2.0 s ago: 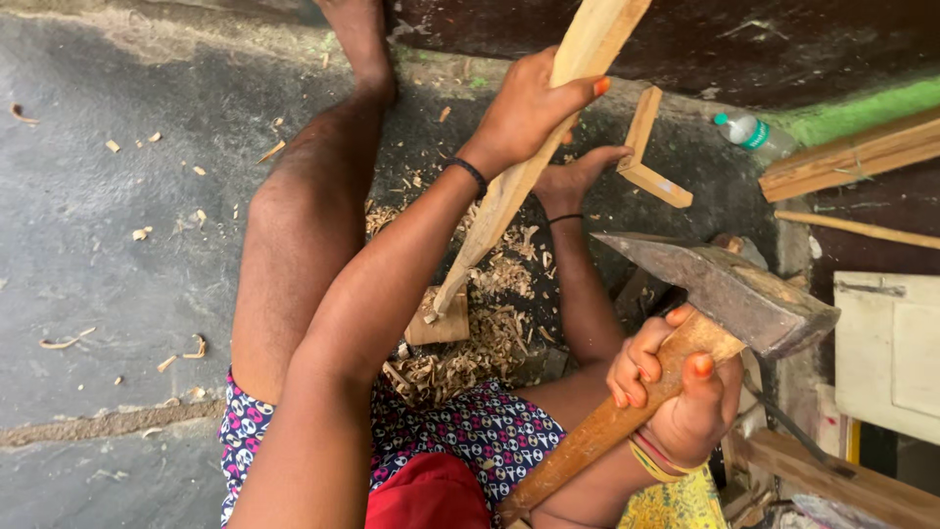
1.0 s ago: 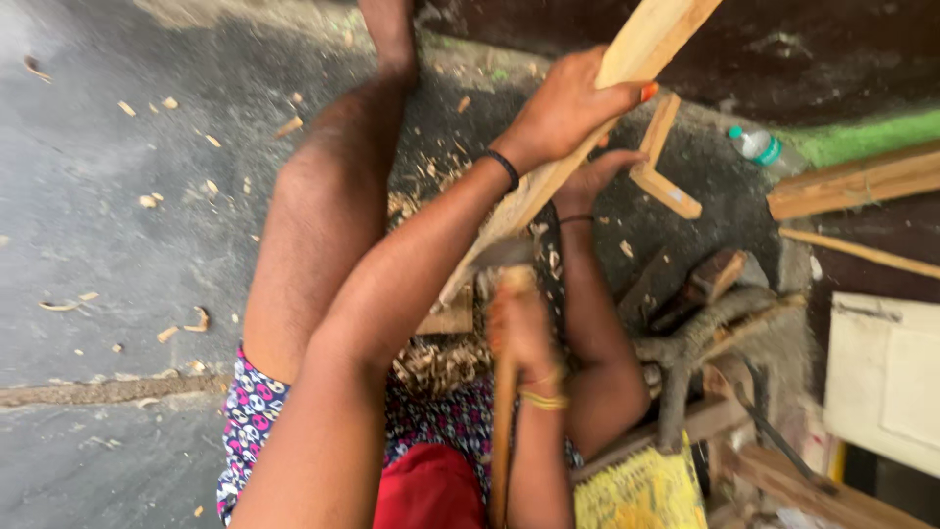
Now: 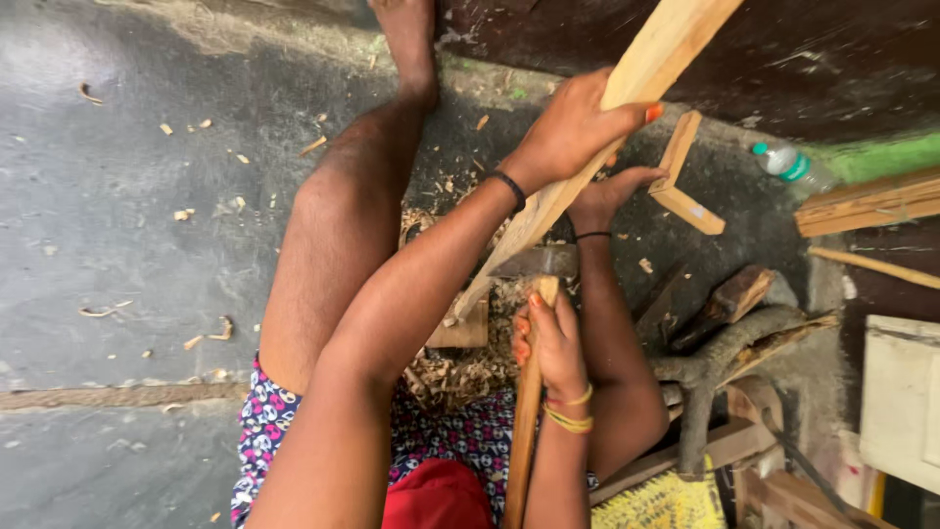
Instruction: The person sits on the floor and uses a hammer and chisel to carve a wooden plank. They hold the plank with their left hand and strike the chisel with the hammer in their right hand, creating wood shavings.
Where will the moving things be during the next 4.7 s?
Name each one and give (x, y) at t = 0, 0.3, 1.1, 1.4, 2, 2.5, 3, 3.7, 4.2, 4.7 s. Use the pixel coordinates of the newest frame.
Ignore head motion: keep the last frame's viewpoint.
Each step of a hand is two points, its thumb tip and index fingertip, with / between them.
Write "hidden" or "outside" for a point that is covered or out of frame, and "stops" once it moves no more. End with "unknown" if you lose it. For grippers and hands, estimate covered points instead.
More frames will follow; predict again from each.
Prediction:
long tapered wooden plank: (576, 173) (565, 174) (552, 181) (570, 171) (563, 175) (560, 183) (559, 173) (566, 157) (595, 108) (619, 57)
adze-like hammer with wooden handle: (533, 353) (652, 359) (647, 361) (520, 355) (525, 353) (645, 361) (503, 365) (505, 346) (530, 330) (525, 314)
left hand: (655, 105)/(640, 99) (646, 105)/(630, 94) (644, 98)/(627, 91) (651, 101)/(640, 92) (653, 86)/(635, 80) (652, 111)/(646, 85) (637, 94)/(623, 85) (638, 88)/(623, 88) (627, 82)/(615, 79) (627, 84)/(618, 84)
right hand: (537, 296)/(529, 296) (666, 350)/(639, 316) (680, 355)/(651, 325) (521, 295)/(515, 299) (533, 298)/(526, 303) (660, 348)/(637, 317) (497, 315)/(494, 318) (500, 295)/(494, 295) (573, 276)/(550, 258) (649, 133)/(594, 102)

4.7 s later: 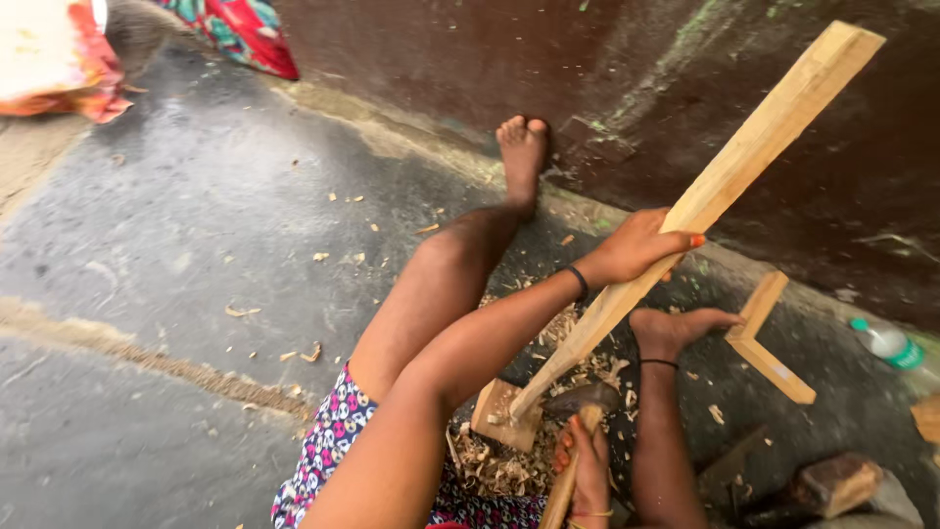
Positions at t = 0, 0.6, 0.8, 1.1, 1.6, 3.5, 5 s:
long tapered wooden plank: (690, 217) (631, 274) (610, 297) (609, 310) (608, 321) hidden hidden
adze-like hammer with wooden handle: (577, 441) (540, 476) (538, 496) (536, 494) (543, 494) (616, 495) (603, 494)
left hand: (694, 238)/(689, 238) (651, 240)/(659, 240) (652, 238)/(656, 225) (679, 256)/(666, 228) (673, 259)/(669, 264) unknown
right hand: (724, 290)/(674, 256) (535, 421)/(537, 425) (542, 420)/(543, 427) (538, 422)/(540, 427) (546, 424)/(547, 428) (625, 458)/(615, 446) (609, 463)/(602, 452)

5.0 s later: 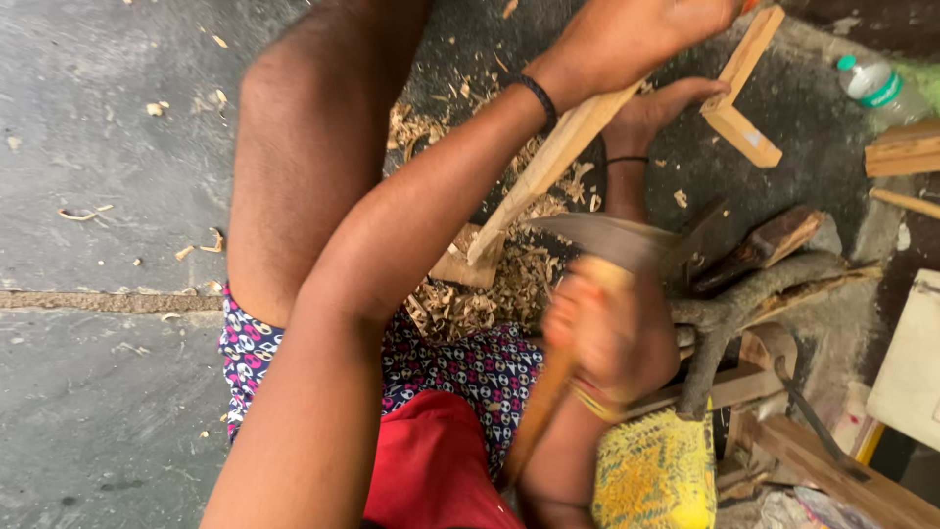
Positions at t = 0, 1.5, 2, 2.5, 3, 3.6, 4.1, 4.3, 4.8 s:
long tapered wooden plank: hidden (546, 130) (566, 120) (576, 122) (544, 136) (544, 128) (557, 110) (558, 125) (563, 135)
adze-like hammer with wooden handle: (576, 320) (547, 317) (578, 318) (505, 344) (557, 320) (515, 331) (508, 326) stops
right hand: (581, 289)/(573, 277) (538, 269)/(532, 262) (598, 272)/(587, 266) (495, 281)/(494, 284) (564, 276)/(556, 269) (511, 271)/(511, 274) (502, 272)/(500, 271) stops

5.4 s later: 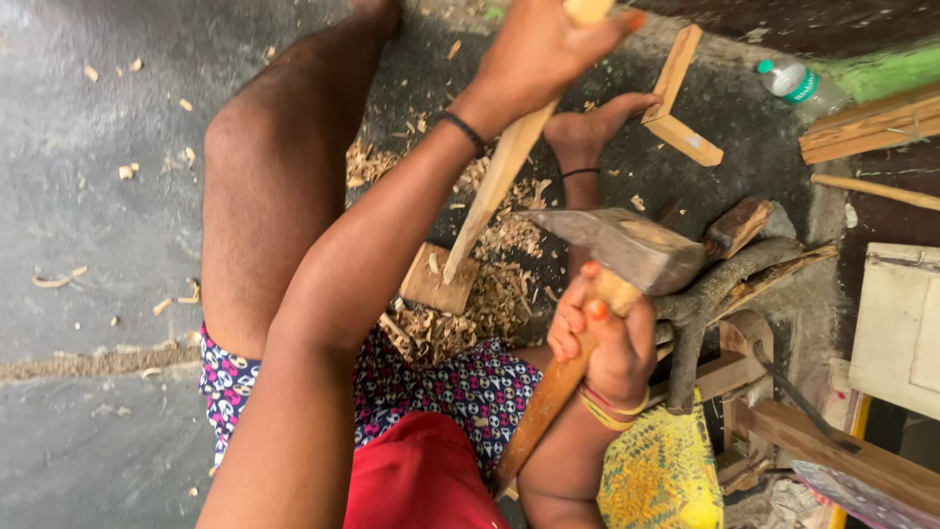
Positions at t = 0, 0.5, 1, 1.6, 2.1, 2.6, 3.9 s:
long tapered wooden plank: (517, 143) (528, 140) (529, 132) (545, 151) (520, 150) (517, 175) (564, 120)
adze-like hammer with wooden handle: (590, 323) (542, 313) (515, 319) (499, 333) (620, 315) (520, 330) (491, 335)
left hand: (632, 21)/(610, 16) (650, 9)/outside (649, 7)/outside (659, 39)/outside (638, 20)/outside (659, 29)/outside (660, 7)/outside
right hand: (597, 304)/(587, 273) (549, 256)/(537, 246) (513, 258)/(507, 258) (492, 278)/(487, 283) (635, 300)/(620, 275) (519, 278)/(515, 282) (482, 276)/(479, 280)

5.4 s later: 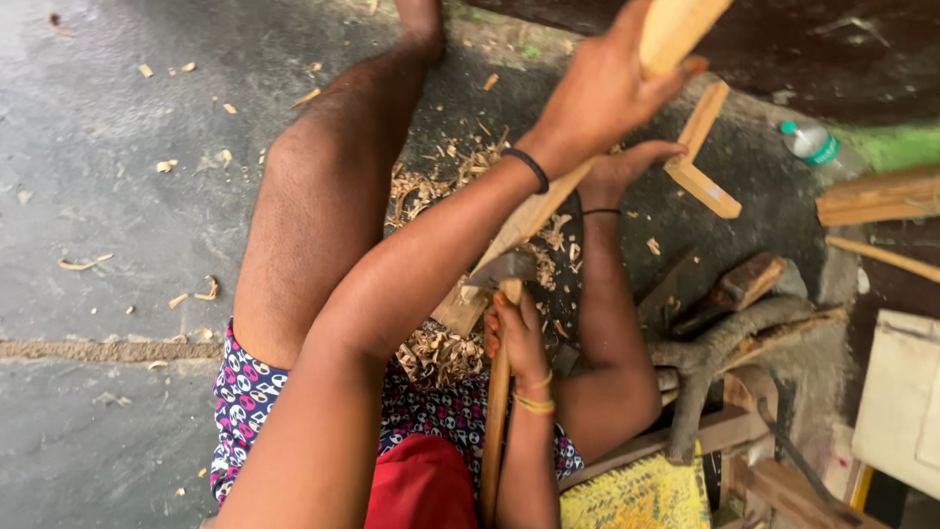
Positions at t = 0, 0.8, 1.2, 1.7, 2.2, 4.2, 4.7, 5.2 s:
long tapered wooden plank: (580, 165) (572, 159) (556, 172) (562, 160) (561, 182) hidden hidden hidden
adze-like hammer with wooden handle: (502, 353) (501, 365) (599, 351) (496, 358) (499, 354) (501, 346) (584, 296) (533, 327)
left hand: (702, 69)/(665, 4) (692, 50)/outside (673, 81)/(651, 49) (653, 78)/(649, 68) (638, 85)/(640, 83) unknown
right hand: (502, 294)/(497, 294) (491, 300)/(485, 300) (611, 309)/(595, 310) (489, 306)/(488, 308) (492, 299)/(490, 304) (483, 292)/(481, 294) (586, 265)/(581, 255) (522, 278)/(524, 290)

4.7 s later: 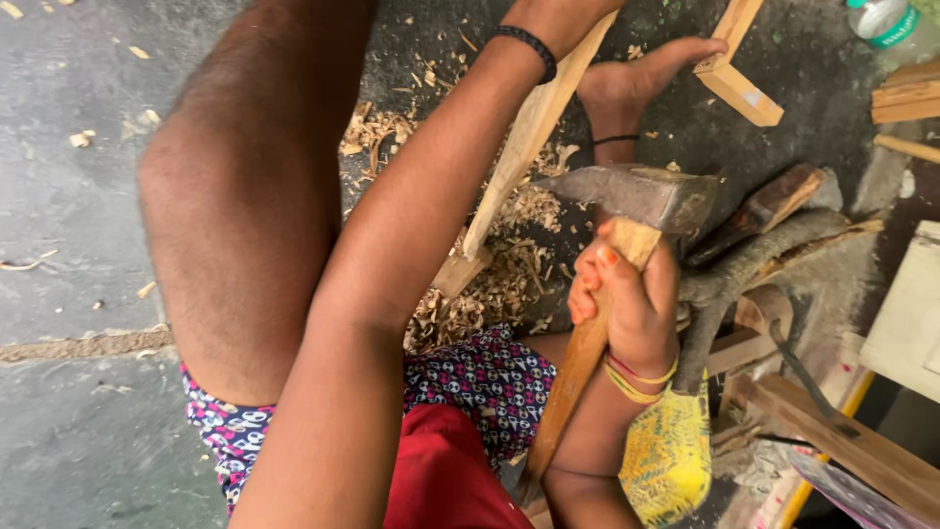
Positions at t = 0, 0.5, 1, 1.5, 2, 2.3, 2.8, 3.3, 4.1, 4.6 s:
adze-like hammer with wooden handle: (608, 291) (544, 301) (513, 327) (604, 319) (562, 305) (563, 309) (601, 312) (502, 335) (510, 311) (552, 311)
right hand: (613, 256)/(607, 240) (533, 246)/(535, 260) (499, 263)/(497, 259) (597, 265)/(593, 258) (553, 243)/(550, 250) (564, 244)/(561, 241) (596, 265)/(596, 260) (486, 278)/(480, 278) (499, 253)/(497, 254) (561, 246)/(555, 249)

